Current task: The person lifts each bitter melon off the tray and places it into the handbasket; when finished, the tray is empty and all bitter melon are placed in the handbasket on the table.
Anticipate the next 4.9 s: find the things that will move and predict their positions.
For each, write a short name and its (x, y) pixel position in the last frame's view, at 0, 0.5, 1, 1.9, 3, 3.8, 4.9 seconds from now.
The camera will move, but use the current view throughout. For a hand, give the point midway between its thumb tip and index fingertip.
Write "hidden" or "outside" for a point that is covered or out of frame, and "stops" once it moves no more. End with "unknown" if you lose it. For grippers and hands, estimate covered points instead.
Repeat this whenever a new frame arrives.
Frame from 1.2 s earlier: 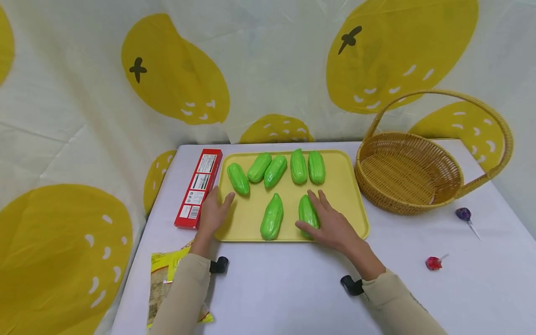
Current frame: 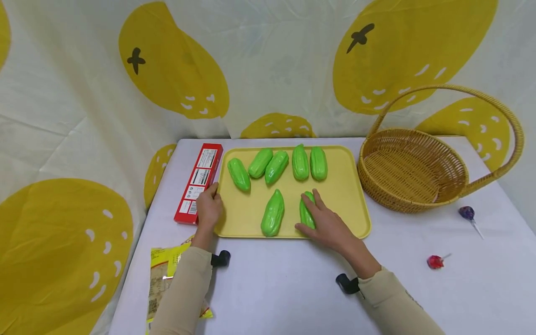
green bitter melon: (307, 211) (307, 211) (307, 207) (348, 174) (388, 160) (403, 166) (403, 175)
right hand: (306, 211) (306, 211) (306, 208) (347, 172) (390, 152) (408, 156) (409, 164)

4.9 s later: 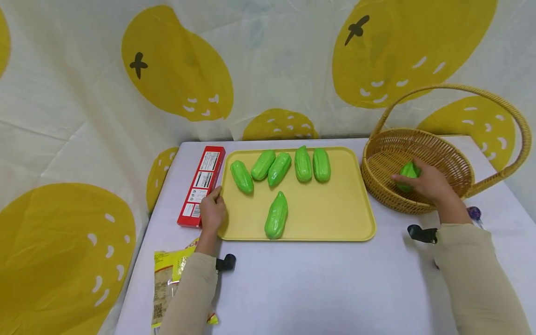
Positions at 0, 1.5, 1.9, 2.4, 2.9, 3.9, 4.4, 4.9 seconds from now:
right hand: (414, 164) (415, 150) (382, 155) (338, 178) (314, 191) (280, 209) (275, 213) (273, 215)

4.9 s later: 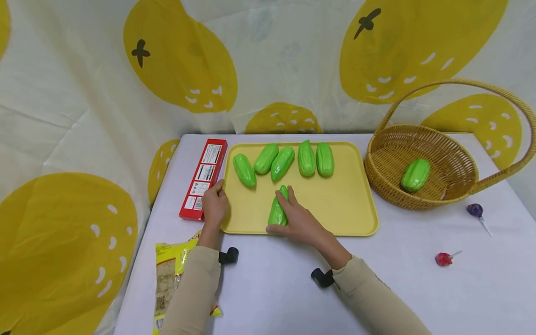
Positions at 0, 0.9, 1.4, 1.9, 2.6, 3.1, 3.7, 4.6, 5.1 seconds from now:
green bitter melon: (278, 210) (281, 208) (289, 200) (301, 195) (354, 167) (400, 155) (415, 154) (404, 165) (400, 169)
right hand: (277, 210) (280, 209) (289, 201) (301, 195) (355, 167) (404, 150) (417, 146) (403, 157) (400, 163)

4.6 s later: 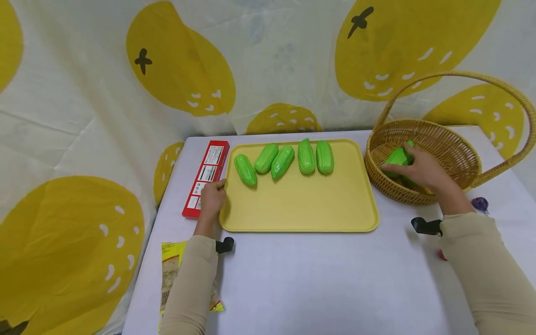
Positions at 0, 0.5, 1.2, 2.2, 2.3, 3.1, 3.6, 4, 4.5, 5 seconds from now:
right hand: (402, 152) (399, 158) (400, 157) (392, 140) (385, 139) (356, 150) (348, 156) (339, 160) (329, 160) (326, 159)

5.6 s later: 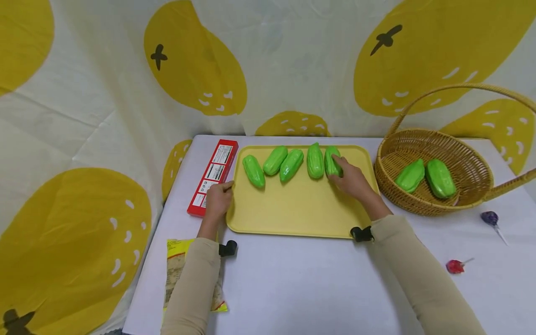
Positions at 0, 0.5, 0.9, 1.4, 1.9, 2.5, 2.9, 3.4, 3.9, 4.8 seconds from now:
green bitter melon: (332, 162) (333, 160) (334, 154) (340, 152) (366, 148) (392, 151) (400, 154) (399, 157) (394, 160) (395, 164)
right hand: (338, 164) (341, 163) (341, 159) (348, 157) (374, 154) (401, 157) (410, 159) (408, 159) (403, 159) (403, 165)

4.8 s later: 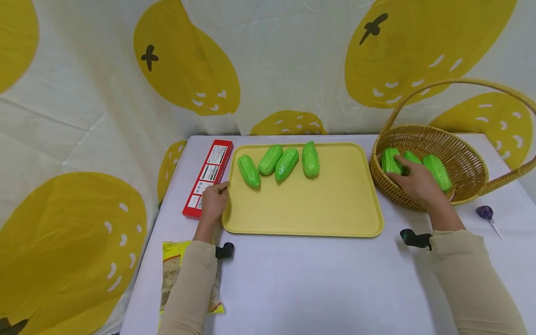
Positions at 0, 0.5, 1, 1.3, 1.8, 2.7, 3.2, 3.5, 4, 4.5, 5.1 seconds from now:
right hand: (398, 162) (398, 164) (399, 165) (400, 164) (399, 155) (355, 156) (325, 164) (318, 164) (314, 158) stops

